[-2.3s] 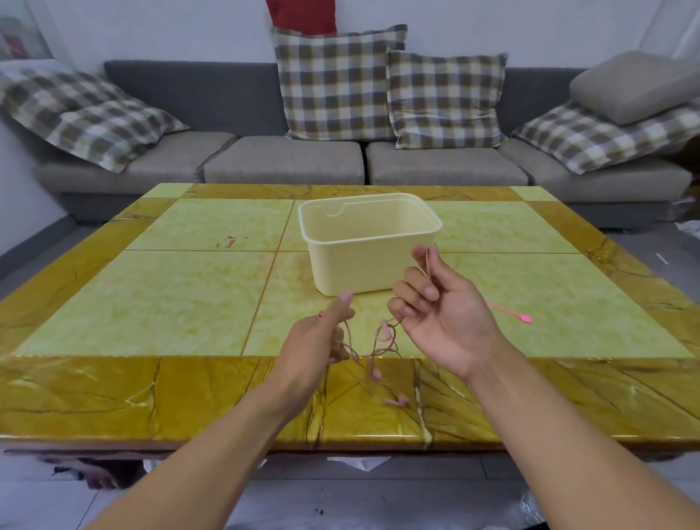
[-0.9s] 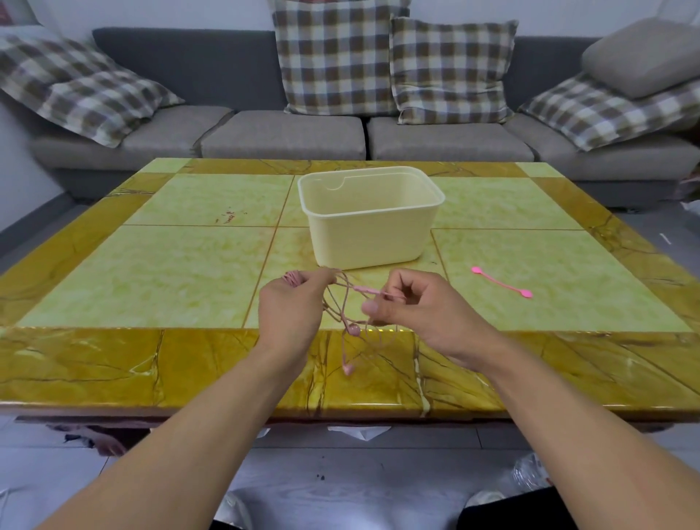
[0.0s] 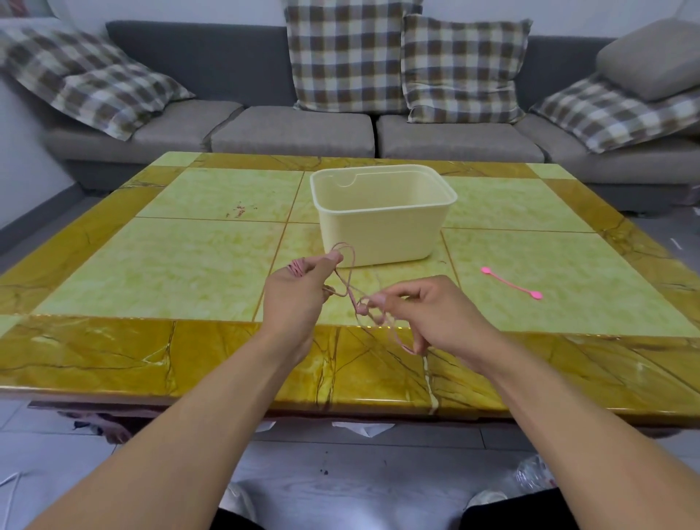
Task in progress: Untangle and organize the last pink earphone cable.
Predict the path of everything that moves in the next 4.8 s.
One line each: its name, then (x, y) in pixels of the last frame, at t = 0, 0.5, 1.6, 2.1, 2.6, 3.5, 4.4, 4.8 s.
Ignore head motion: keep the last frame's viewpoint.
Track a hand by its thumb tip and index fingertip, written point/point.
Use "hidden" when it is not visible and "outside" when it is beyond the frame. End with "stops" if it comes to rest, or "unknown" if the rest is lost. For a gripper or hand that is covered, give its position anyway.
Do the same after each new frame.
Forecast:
pink earphone cable: (350, 290) (377, 266) (392, 289) (388, 277) (347, 285) (333, 316) (322, 284) (325, 270)
left hand: (335, 253)/(337, 260) (256, 277)/(261, 257) (368, 293)/(369, 311) (351, 299)/(350, 315) (326, 268)/(331, 289) (330, 251)/(333, 275) (242, 245)/(259, 254) (248, 241)/(263, 254)
right hand: (371, 295)/(367, 305) (480, 240)/(471, 247) (436, 244)/(416, 258) (411, 271)/(415, 248) (388, 283)/(400, 252) (340, 336)/(343, 313) (395, 298)/(389, 306) (424, 265)/(425, 272)

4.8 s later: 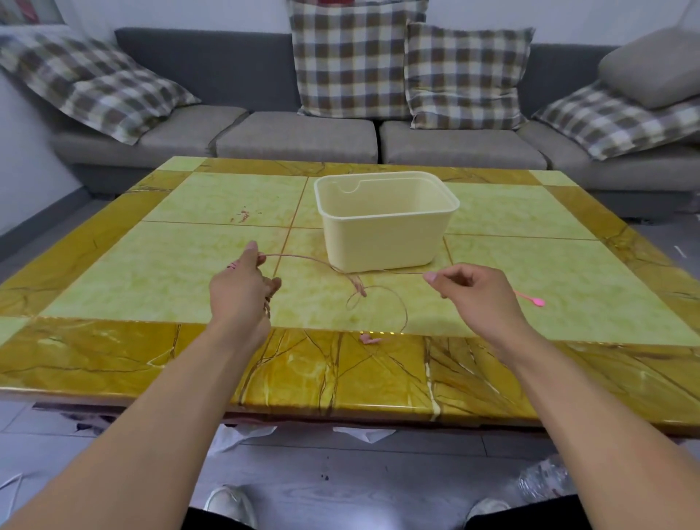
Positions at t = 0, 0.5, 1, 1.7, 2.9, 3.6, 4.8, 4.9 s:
pink earphone cable: (328, 275) (325, 274) (324, 284) (316, 300) (324, 271) (321, 340) (367, 303) (367, 301)
left hand: (253, 247)/(267, 259) (304, 226)/(318, 249) (227, 247)/(245, 257) (258, 232)/(276, 251) (198, 247)/(222, 257) (256, 245)/(271, 259) (369, 293)/(364, 306) (370, 292)/(363, 305)
right hand: (426, 271)/(428, 278) (318, 330)/(339, 307) (378, 285)/(371, 288) (422, 293)/(412, 276) (425, 282)/(418, 283) (395, 310)/(406, 306) (399, 291)/(391, 294) (404, 281)/(397, 280)

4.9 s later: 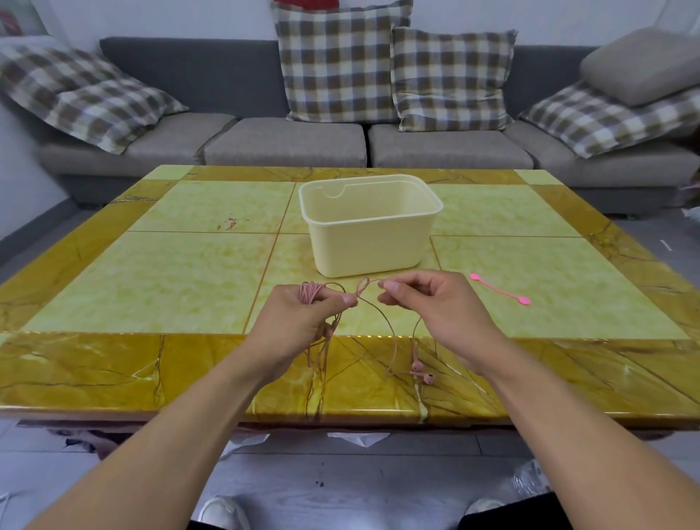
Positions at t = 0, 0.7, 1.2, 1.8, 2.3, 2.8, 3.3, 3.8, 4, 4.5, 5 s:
pink earphone cable: (350, 306) (349, 314) (341, 318) (347, 308) (346, 311) (348, 313) (352, 313) (349, 310) (348, 310) (342, 303) (325, 299)
left hand: (353, 298)/(347, 311) (354, 302)/(349, 312) (359, 307)/(354, 316) (339, 303)/(336, 309) (345, 303)/(343, 314) (350, 306)/(348, 314) (361, 306)/(348, 316) (348, 305)/(345, 316) (347, 308)/(341, 321) (335, 286)/(331, 300) (340, 287)/(335, 300)
right hand: (387, 285)/(380, 284) (367, 312)/(364, 309) (368, 319)/(358, 312) (374, 269)/(379, 297) (369, 326)/(374, 325) (371, 330)/(378, 325) (374, 306)/(372, 315) (371, 306)/(371, 306) (377, 297)/(374, 294) (396, 294)/(391, 300) (338, 326)/(340, 287)

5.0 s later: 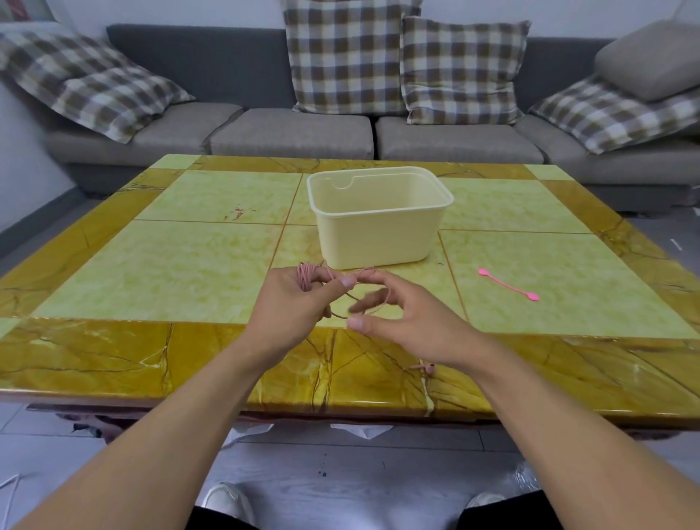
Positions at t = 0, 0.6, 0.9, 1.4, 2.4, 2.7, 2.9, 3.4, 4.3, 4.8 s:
pink earphone cable: (334, 290) (342, 304) (342, 305) (334, 306) (319, 277) (322, 285) (324, 302) (331, 303) (322, 301) (344, 306)
left hand: (349, 278)/(344, 291) (339, 282)/(338, 299) (345, 285)/(342, 303) (349, 296)/(345, 309) (312, 260)/(304, 289) (313, 260)/(315, 287) (314, 253)/(327, 286) (333, 256)/(335, 297) (308, 252)/(323, 244) (365, 267)/(391, 310)
right hand: (347, 317)/(348, 278) (418, 267)/(394, 278) (379, 272)/(384, 253) (338, 315)/(352, 275) (421, 252)/(418, 265) (426, 277)/(416, 288) (416, 275)/(411, 261) (365, 280)/(364, 305) (365, 345)/(370, 363) (385, 291)/(385, 308)

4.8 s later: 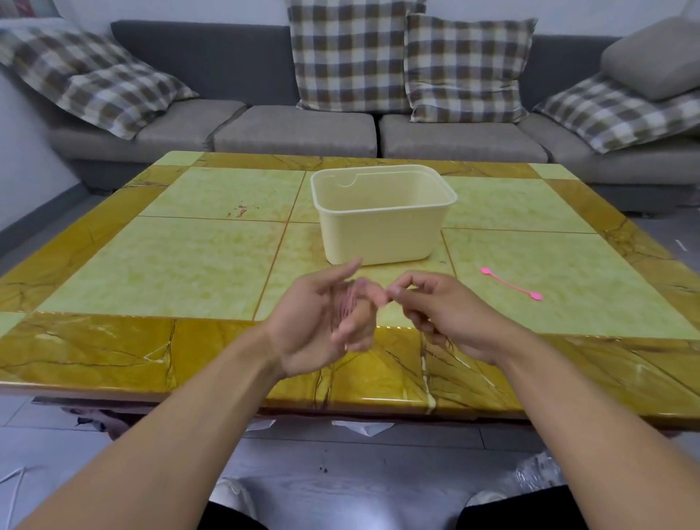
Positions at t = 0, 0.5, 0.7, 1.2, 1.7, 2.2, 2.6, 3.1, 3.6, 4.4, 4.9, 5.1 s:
pink earphone cable: (348, 304) (357, 318) (360, 320) (351, 309) (343, 304) (351, 313) (313, 282) (297, 273) (359, 320) (365, 329) (371, 331) (372, 329)
left hand: (369, 264)/(394, 307) (352, 270)/(368, 290) (372, 280)/(399, 335) (373, 299)/(407, 309) (363, 278)/(399, 282) (369, 277)/(387, 297) (317, 240)/(339, 225) (321, 275)/(306, 239) (380, 300)/(415, 340) (376, 275)/(388, 356) (391, 308)/(371, 332) (389, 293)/(379, 336)
right hand: (389, 289)/(388, 305) (382, 344)/(376, 363) (418, 267)/(405, 291) (399, 289)/(386, 303) (368, 313)/(380, 317) (362, 307)/(369, 316) (353, 289)/(342, 308) (330, 331)/(338, 345) (395, 263)/(396, 276) (372, 310)/(379, 315) (381, 286)/(377, 301) (386, 323)/(380, 304)

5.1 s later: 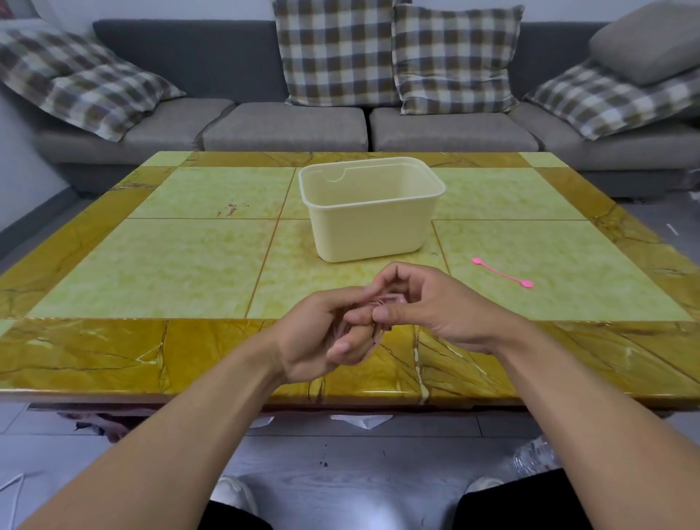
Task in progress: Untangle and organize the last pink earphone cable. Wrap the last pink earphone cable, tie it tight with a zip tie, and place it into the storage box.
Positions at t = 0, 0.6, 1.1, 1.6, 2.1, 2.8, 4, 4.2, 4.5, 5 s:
pink earphone cable: (361, 322) (360, 346) (364, 333) (373, 330) (387, 318) (414, 320) (413, 315) (410, 317) (386, 306) (347, 266)
bright pink zip tie: (502, 272) (502, 272) (502, 272) (502, 272) (502, 272) (502, 272) (415, 259) (398, 291) (379, 291) (341, 280)
left hand: (376, 286)/(367, 328) (369, 275)/(365, 359) (366, 280)/(373, 308) (394, 292)/(363, 277) (396, 337)/(395, 340) (402, 339)/(402, 342) (388, 293)/(381, 320) (385, 296)/(380, 308) (369, 279)/(377, 308) (327, 263)/(356, 289)
right hand: (374, 315)/(369, 297) (375, 337)/(368, 329) (369, 317)/(363, 308) (375, 305)/(370, 301) (390, 305)/(383, 301) (428, 314)/(414, 297) (432, 253)/(426, 261) (415, 286)/(400, 295) (387, 283)/(382, 298) (357, 290)/(351, 284)

